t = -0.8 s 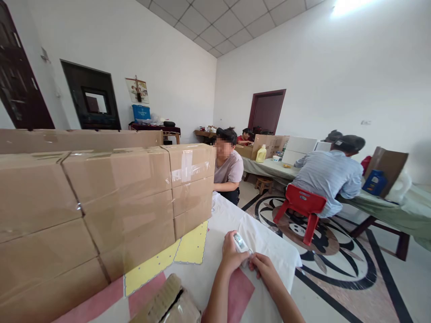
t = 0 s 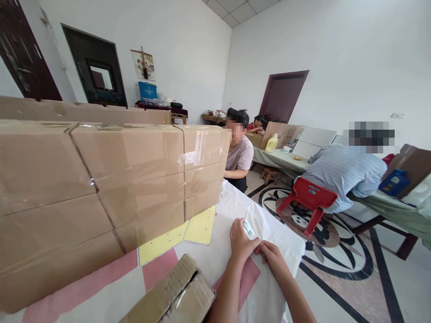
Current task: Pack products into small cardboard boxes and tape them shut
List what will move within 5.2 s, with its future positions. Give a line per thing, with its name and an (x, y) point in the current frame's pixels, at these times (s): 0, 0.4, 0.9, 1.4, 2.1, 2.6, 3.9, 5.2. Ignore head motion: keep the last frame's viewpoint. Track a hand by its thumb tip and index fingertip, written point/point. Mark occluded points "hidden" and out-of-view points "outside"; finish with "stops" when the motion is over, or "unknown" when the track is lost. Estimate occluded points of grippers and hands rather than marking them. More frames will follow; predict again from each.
small cardboard box with taped flaps: (175, 294) (175, 294) (175, 294) (175, 294) (175, 294) (175, 294) (175, 294) outside
strip of clear tape: hidden hidden hidden hidden hidden hidden outside (173, 288)
left hand: (256, 240)/(245, 220) (257, 240)/(245, 220) (256, 240)/(246, 220) (256, 240)/(246, 220) (255, 240)/(249, 222) (248, 231)/(248, 222) outside outside/(169, 309)
right hand: (258, 243)/(256, 251) (258, 243)/(257, 252) (257, 245)/(259, 253) (260, 247)/(259, 254) (264, 250)/(263, 258) (263, 248)/(262, 257) outside (184, 287)/(183, 296)

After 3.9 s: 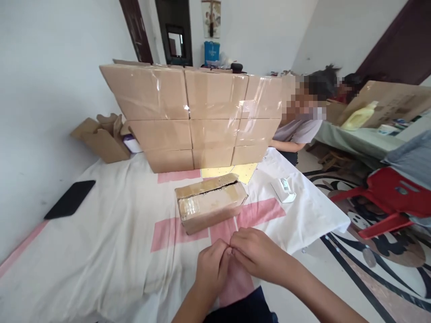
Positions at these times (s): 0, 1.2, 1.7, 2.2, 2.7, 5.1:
small cardboard box with taped flaps: (210, 203) (205, 199) (205, 201) (206, 200) (210, 200) (282, 153)
strip of clear tape: (230, 246) (226, 180) (223, 182) (224, 184) (230, 182) hidden
left hand: (226, 245)/(228, 256) (216, 197)/(222, 189) (215, 201)/(221, 190) (217, 206)/(222, 193) (225, 211)/(232, 194) unknown
right hand: (234, 246)/(232, 253) (233, 180)/(231, 185) (229, 182)/(230, 187) (229, 184)/(231, 181) (237, 183)/(232, 174) (145, 172)/(141, 163)

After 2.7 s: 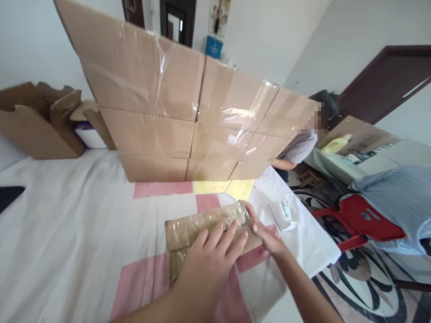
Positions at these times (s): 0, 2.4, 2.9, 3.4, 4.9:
small cardboard box with taped flaps: (207, 233) (283, 175) stops
purple tissue pack: (90, 135) (90, 135) (90, 135) (93, 130) outside
right hand: (253, 223)/(240, 202) (117, 193)/(112, 179) (65, 151)/(70, 140) (75, 142)/(82, 127) outside

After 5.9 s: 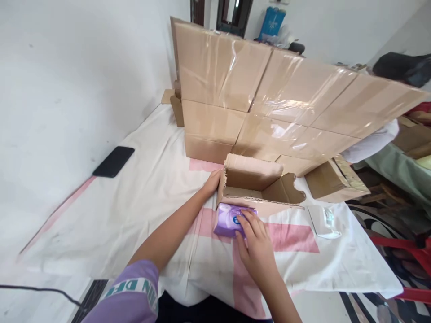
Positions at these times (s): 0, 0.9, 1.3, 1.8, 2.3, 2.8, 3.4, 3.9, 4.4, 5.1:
small cardboard box with notched flaps: (259, 187) (263, 190) (262, 189) (258, 185) (247, 191) (256, 193) (262, 194) stops
purple tissue pack: (232, 221) (262, 248) (240, 230) (232, 239) (273, 184) (252, 191) (247, 194) (246, 197) (245, 197) (252, 201)
left hand: (226, 169)/(225, 176) (225, 170)/(226, 178) (224, 169)/(227, 176) (220, 169)/(230, 174) (224, 172)/(232, 184) (227, 172)/(232, 182) (226, 172)/(226, 184) (226, 172)/(227, 184) (226, 171)/(227, 184) (226, 171)/(230, 183)
right hand: (240, 231)/(234, 217) (262, 260)/(263, 249) (256, 265)/(253, 253) (241, 252)/(223, 226) (270, 199)/(266, 172) (251, 205)/(240, 180) (246, 207)/(251, 193) (246, 207)/(245, 196) (244, 207)/(242, 195) (302, 182)/(294, 175)

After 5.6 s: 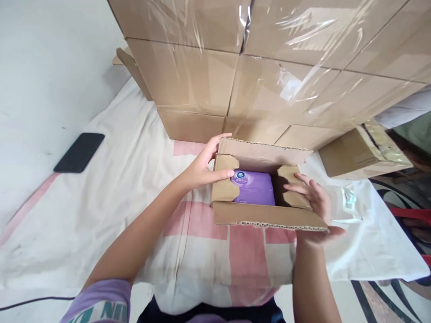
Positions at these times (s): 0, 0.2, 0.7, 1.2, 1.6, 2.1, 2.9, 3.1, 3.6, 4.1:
small cardboard box with notched flaps: (263, 190) (264, 199) (265, 188) (260, 187) (256, 189) (260, 193) (258, 195) (266, 196) (259, 202) (256, 194)
left hand: (236, 173)/(232, 137) (234, 176)/(233, 165) (228, 166)/(232, 172) (231, 186)/(238, 175) (233, 187)/(241, 175) (245, 197)/(257, 178) (254, 193)/(255, 187) (273, 201)/(265, 189) (282, 225)/(266, 198) (278, 220)/(262, 194)
right hand: (350, 230)/(313, 179) (307, 224)/(322, 184) (311, 211)/(324, 183) (302, 200)/(314, 178) (304, 202)/(307, 185) (306, 201)/(309, 187) (303, 201)/(300, 188) (309, 205)/(300, 190) (357, 295)/(343, 276) outside

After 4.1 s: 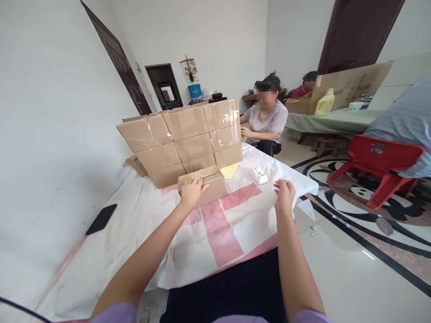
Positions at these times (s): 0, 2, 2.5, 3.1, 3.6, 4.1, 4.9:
right hand: (280, 180)/(279, 182) (259, 229)/(255, 222) unknown

